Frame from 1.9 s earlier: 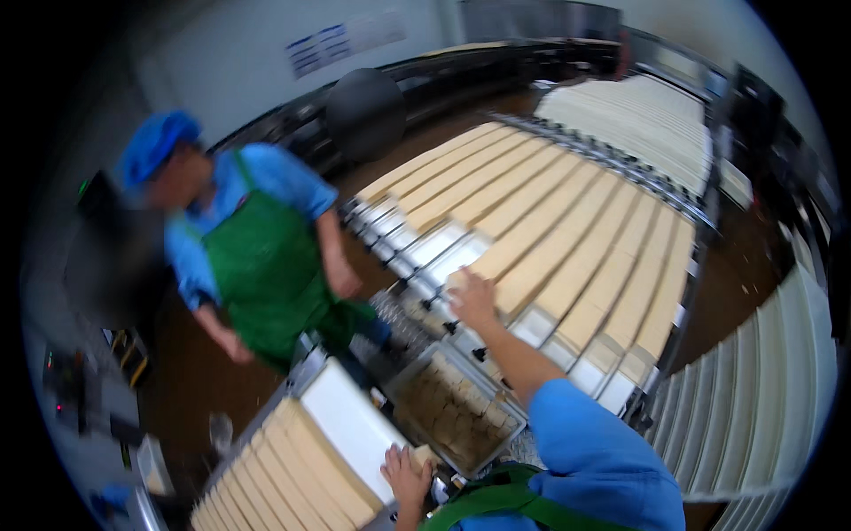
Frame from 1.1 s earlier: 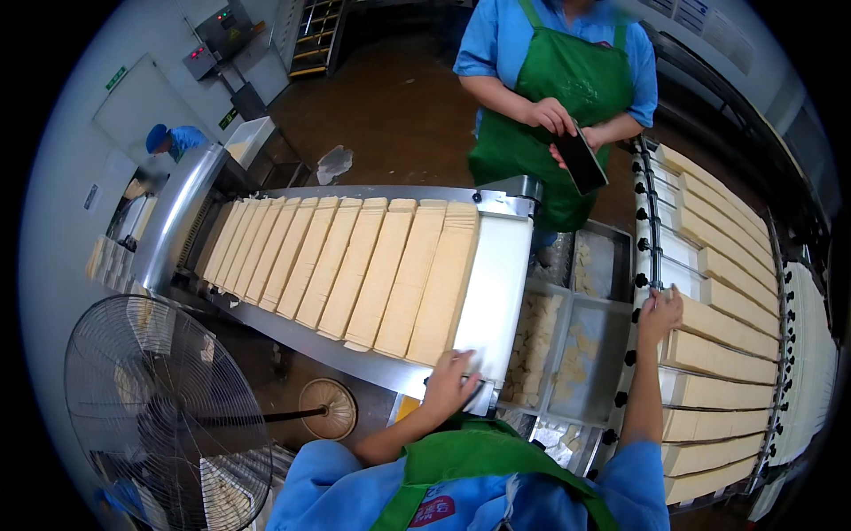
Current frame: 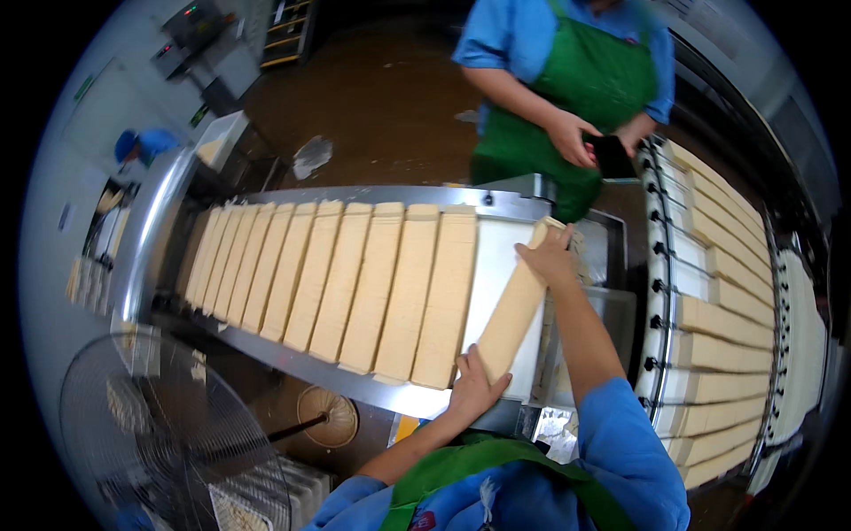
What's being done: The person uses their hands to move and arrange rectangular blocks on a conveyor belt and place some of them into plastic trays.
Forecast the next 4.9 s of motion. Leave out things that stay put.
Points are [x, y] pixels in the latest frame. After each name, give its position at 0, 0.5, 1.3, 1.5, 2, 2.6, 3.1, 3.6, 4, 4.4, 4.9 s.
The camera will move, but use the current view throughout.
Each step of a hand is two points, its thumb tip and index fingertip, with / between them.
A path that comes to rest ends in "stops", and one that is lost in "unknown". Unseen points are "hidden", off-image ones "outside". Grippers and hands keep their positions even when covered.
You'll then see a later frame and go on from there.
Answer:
long beige stack of dough sheets: [515, 305] [650, 395] [639, 494] [648, 492] [668, 490] [684, 483] [684, 483] [684, 483] hidden hidden hidden
long beige stack of dough sheets: [445, 295] [445, 295] [445, 295] [445, 295] [445, 295] [445, 295] [445, 295] [445, 295] [518, 290] [512, 289] [500, 288]
left hand: [506, 378]/[471, 347] [558, 402]/[578, 362] [573, 509]/[601, 502] [589, 507]/[616, 500] [587, 489]/[620, 479] [639, 457]/[661, 439] [651, 448]/[677, 437] [552, 382]/[553, 357] [531, 370]/[529, 351] [528, 365]/[528, 347] [520, 361]/[520, 344]
right hand: [520, 248]/[554, 229] [671, 384]/[687, 396] [664, 467]/[660, 469] [667, 466]/[671, 468] [627, 489]/[637, 480] [666, 441]/[661, 444] [674, 434]/[691, 440] [600, 347]/[621, 319] [536, 251]/[546, 235] [527, 228]/[534, 212] [521, 236]/[523, 217]

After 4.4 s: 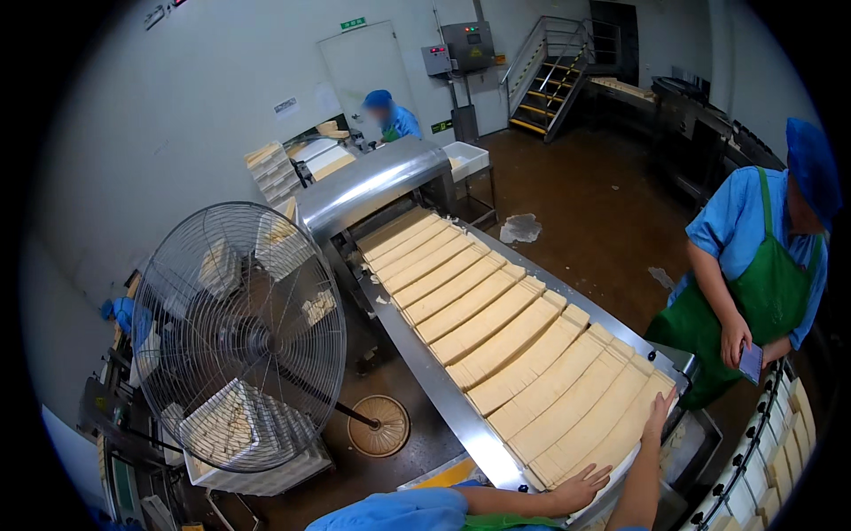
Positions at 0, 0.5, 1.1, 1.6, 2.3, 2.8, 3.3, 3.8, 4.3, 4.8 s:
long beige stack of dough sheets: [622, 431] [616, 425] [616, 428] [621, 434] [638, 441] [625, 447] stops
left hand: [585, 498]/[596, 485] [582, 491]/[593, 478] [586, 495]/[602, 478] [592, 498]/[602, 484] [584, 506]/[592, 495] [382, 290]/[384, 290] [510, 466]/[504, 437] [506, 466]/[494, 434] [508, 468]/[499, 441] [561, 511]/[563, 479]
right hand: [660, 393]/[671, 384] [652, 397]/[662, 383] [654, 403]/[667, 388] [653, 403]/[666, 389] [638, 434]/[651, 423] [611, 467]/[608, 460] [556, 512]/[554, 513] [551, 523]/[548, 525] [602, 502]/[600, 503] [643, 395]/[659, 379]

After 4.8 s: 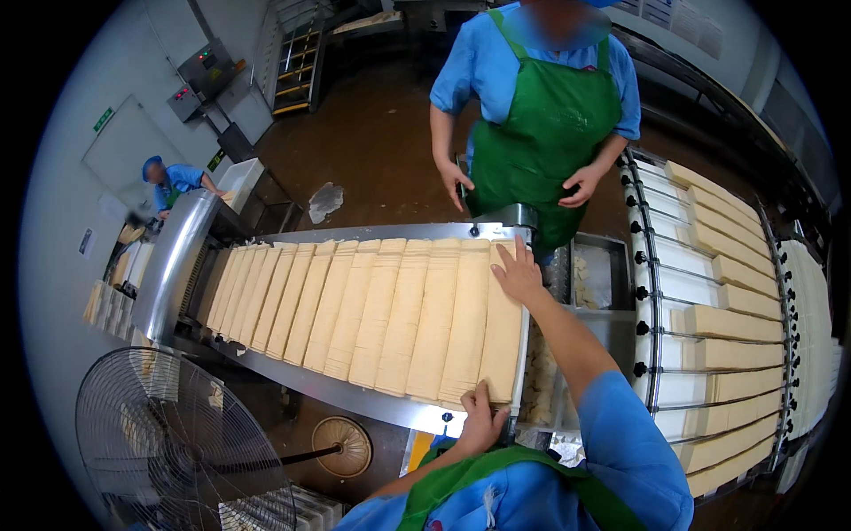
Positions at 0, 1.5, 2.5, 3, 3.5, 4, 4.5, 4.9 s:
long beige stack of dough sheets: [501, 325] [671, 395] [712, 392] [702, 399] stops
left hand: [504, 410]/[479, 384] [565, 411]/[589, 373] [632, 386]/[660, 365] [580, 398]/[591, 373] [235, 322]/[230, 318] [498, 384]/[477, 376] [518, 397]/[519, 390] [527, 396]/[530, 393]
right hand: [493, 269]/[500, 245] [685, 387]/[700, 399] [642, 389]/[666, 371] [638, 389]/[643, 382] [634, 387]/[639, 381] [632, 387]/[637, 380] [637, 382]/[640, 374] [643, 378]/[646, 372]

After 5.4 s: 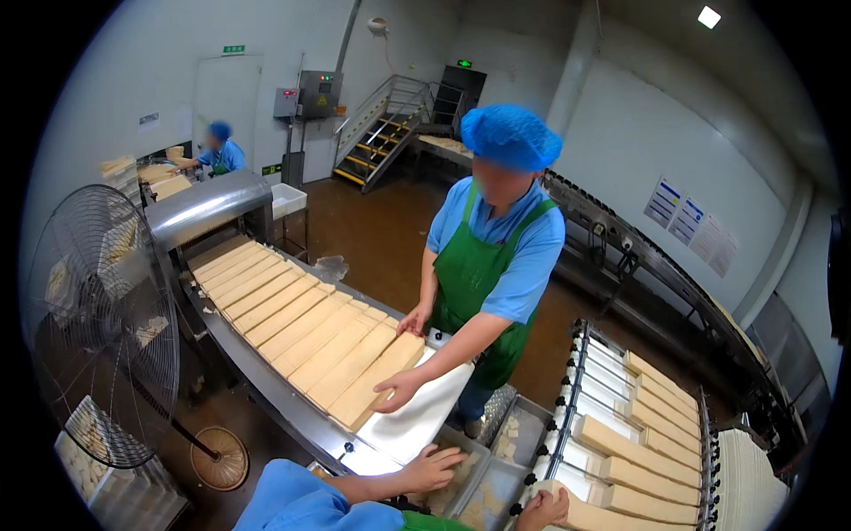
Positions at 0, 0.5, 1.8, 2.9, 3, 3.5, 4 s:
left hand: [447, 477]/[443, 473] [475, 331]/[466, 333] [401, 471]/[402, 449] [405, 486]/[418, 479] [410, 484]/[423, 479] [422, 487]/[425, 483] [412, 475]/[425, 469]
right hand: [536, 497]/[541, 492] [542, 492]/[544, 488] [534, 500]/[534, 495] [535, 501]/[534, 496] [541, 499]/[542, 494] [546, 492]/[550, 483] [547, 494]/[567, 488]

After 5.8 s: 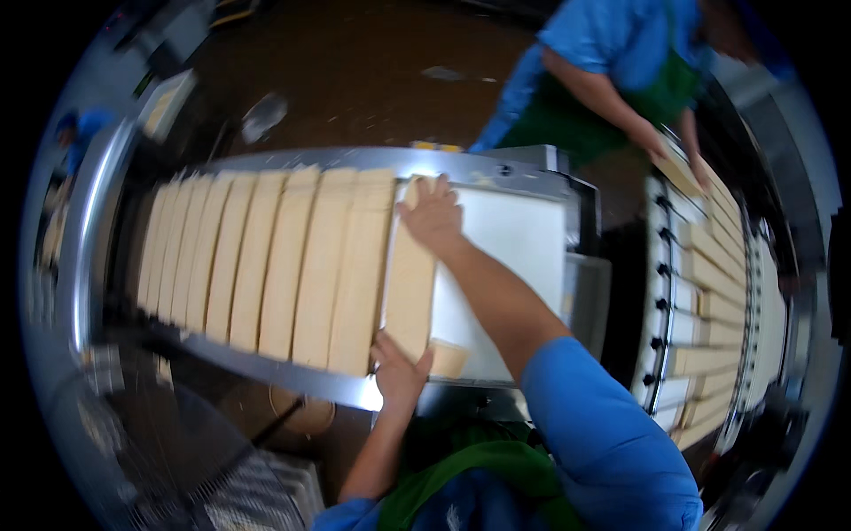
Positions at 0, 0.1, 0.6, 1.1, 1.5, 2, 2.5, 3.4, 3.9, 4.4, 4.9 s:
long beige stack of dough sheets: [410, 276] [431, 280] [608, 322] [664, 394] [672, 388] [696, 394] [688, 393] [694, 388] stops
long beige stack of dough sheets: [323, 269] [323, 269] [323, 269] [323, 269] hidden hidden hidden [393, 275] [400, 270] [530, 295] [672, 338]
left hand: [429, 353]/[376, 334] [428, 358]/[383, 331] [520, 351]/[517, 313] [632, 415]/[660, 379] [645, 404]/[663, 379] [639, 390]/[656, 370] [581, 372]/[581, 363] [402, 356]/[355, 340] [417, 352]/[369, 327] [476, 359]/[449, 317] [597, 346]/[617, 308]
right hand: [402, 206]/[425, 181] [431, 215]/[457, 191] [618, 294]/[640, 300] [683, 377]/[674, 382] [684, 371]/[679, 373] [653, 386]/[656, 382] [647, 377]/[651, 370] [452, 292]/[460, 263] [381, 207]/[400, 181] [531, 247]/[567, 240] [680, 314]/[686, 323]

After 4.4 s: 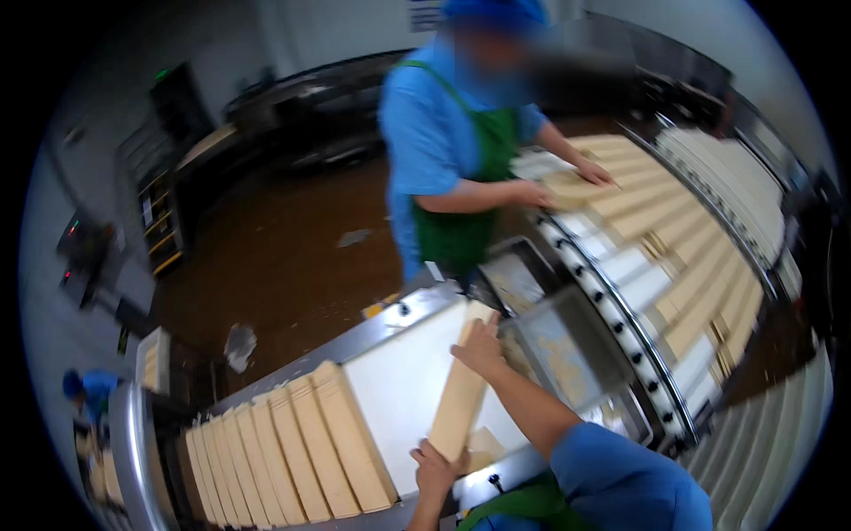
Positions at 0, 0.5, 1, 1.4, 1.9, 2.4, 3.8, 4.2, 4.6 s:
long beige stack of dough sheets: [461, 388] [620, 315] [643, 284] [658, 270] [676, 266] [674, 266] [654, 272] stops
long beige stack of dough sheets: [320, 449] [320, 449] [320, 449] [320, 449] [320, 449] [320, 449] [371, 433] [449, 383] [572, 308]
left hand: [466, 454]/[427, 437] [548, 381]/[534, 345] [582, 327]/[581, 294] [596, 314]/[598, 286] [534, 359]/[527, 335] [443, 474]/[424, 464] [417, 477]/[372, 479] [451, 454]/[414, 437] [527, 368]/[513, 331]
right hand: [452, 349]/[478, 321] [614, 285]/[632, 282] [639, 267]/[642, 275] [638, 266]/[647, 258] [601, 301]/[598, 300] [614, 288]/[621, 274] [346, 389]/[352, 364] [439, 351]/[461, 323] [588, 273]/[611, 265]

